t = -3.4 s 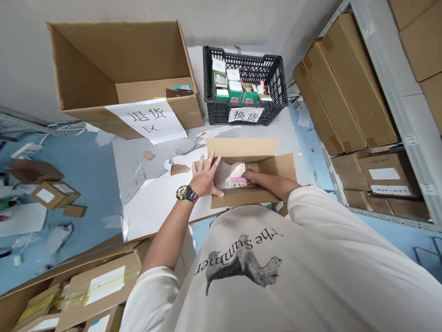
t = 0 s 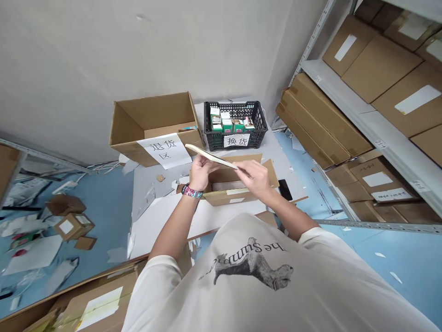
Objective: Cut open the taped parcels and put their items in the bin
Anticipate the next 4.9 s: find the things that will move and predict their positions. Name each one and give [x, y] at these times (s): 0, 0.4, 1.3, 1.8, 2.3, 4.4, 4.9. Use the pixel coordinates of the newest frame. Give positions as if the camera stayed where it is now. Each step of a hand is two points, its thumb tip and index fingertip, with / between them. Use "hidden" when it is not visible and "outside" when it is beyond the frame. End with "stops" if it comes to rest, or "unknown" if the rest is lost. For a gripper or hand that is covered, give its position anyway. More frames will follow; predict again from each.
white and pink book: [213, 158] [232, 157] [236, 150] [232, 154] [221, 162] [179, 131] [179, 131]
left hand: [216, 158]/[210, 156] [222, 156]/[220, 148] [234, 161]/[236, 157] [221, 161]/[220, 157] [207, 174]/[203, 159] unknown
right hand: [234, 169]/[232, 167] [242, 156]/[245, 157] [240, 153]/[240, 147] [241, 157]/[244, 140] [228, 159]/[232, 145] unknown

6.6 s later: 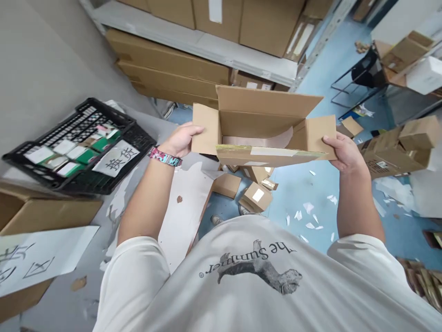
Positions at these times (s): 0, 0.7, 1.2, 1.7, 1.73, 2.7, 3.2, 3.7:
open cardboard box with foam wrap: [264, 129] [304, 167] [304, 167] hidden hidden hidden hidden hidden
left hand: [205, 128]/[204, 125] [282, 140]/[277, 137] [226, 165]/[222, 164] [157, 228]/[156, 223] [154, 233]/[154, 228] outside unknown
right hand: [320, 138]/[318, 134] [344, 163]/[344, 158] [264, 149]/[260, 146] [177, 191]/[175, 184] [173, 196]/[171, 189] outside outside outside

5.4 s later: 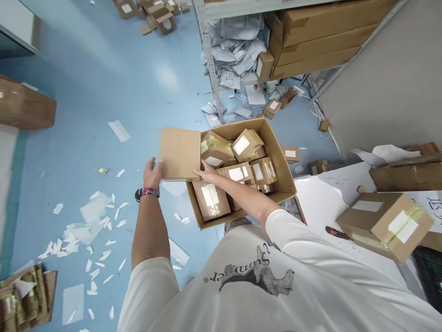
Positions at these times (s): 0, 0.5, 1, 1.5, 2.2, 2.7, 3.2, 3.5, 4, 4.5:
taped parcel with white labels: [385, 224] [385, 224] [385, 224] [385, 224] [385, 224] [388, 215] stops
plain taped cardboard parcel: [180, 154] [189, 137] [334, 153] [339, 181] [352, 180] [356, 181] [362, 179] stops
red and black utility knife: [337, 232] [337, 232] [337, 232] [337, 232] [337, 232] [337, 232] [337, 232] [333, 226] [368, 269] [382, 308]
left hand: [164, 161]/[158, 159] [176, 158]/[167, 145] [316, 167]/[312, 148] [329, 182]/[324, 171] [339, 200]/[349, 191] [340, 196]/[354, 197] [349, 201]/[364, 199] [344, 216]/[363, 222] [346, 220]/[360, 221] [362, 222]/[359, 218]
right hand: [191, 172]/[197, 160] [199, 158]/[207, 151] unknown

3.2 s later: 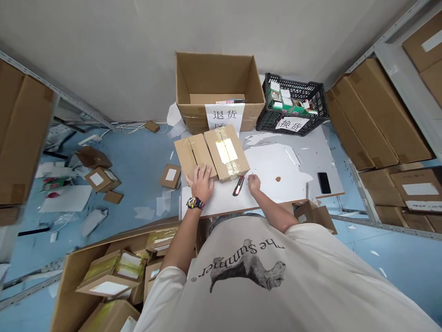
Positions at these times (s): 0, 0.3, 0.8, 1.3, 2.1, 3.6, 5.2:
taped parcel with white labels: [227, 152] [227, 152] [226, 150] [227, 150] [228, 154] [262, 170] [267, 163]
red and black utility knife: [238, 185] [238, 185] [271, 172] [295, 172] hidden [316, 164] [316, 164]
left hand: [212, 180]/[213, 165] [225, 187]/[232, 173] [229, 185]/[232, 172] [232, 174]/[229, 172] [228, 176]/[216, 172] unknown
right hand: [244, 173]/[244, 174] [236, 186]/[242, 182] [269, 178]/[271, 176] [290, 175]/[293, 171] [235, 135]/[231, 129] [286, 169]/[281, 169] [295, 166]/[288, 165]

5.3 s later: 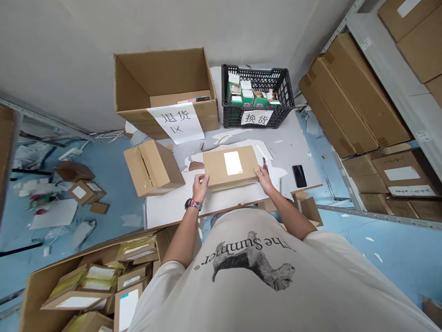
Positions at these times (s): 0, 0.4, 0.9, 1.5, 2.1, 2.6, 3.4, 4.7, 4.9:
taped parcel with white labels: [231, 168] [238, 168] [234, 167] [225, 166] [230, 170] [231, 177] stops
red and black utility knife: [265, 166] [265, 166] [265, 166] [265, 166] [265, 166] [265, 166] [266, 150] [211, 184] [211, 184]
left hand: [208, 175]/[206, 174] [222, 179]/[220, 169] [211, 180]/[208, 177] [208, 192]/[204, 177] [202, 180]/[204, 184] [212, 186]/[209, 182] [214, 191]/[209, 176] stops
right hand: [255, 170]/[255, 166] [264, 171]/[261, 172] [256, 171]/[257, 164] [248, 176]/[245, 160] [259, 181]/[256, 174] [261, 178]/[260, 173] [267, 156]/[267, 159] [224, 180]/[225, 180] [224, 179]/[225, 179]

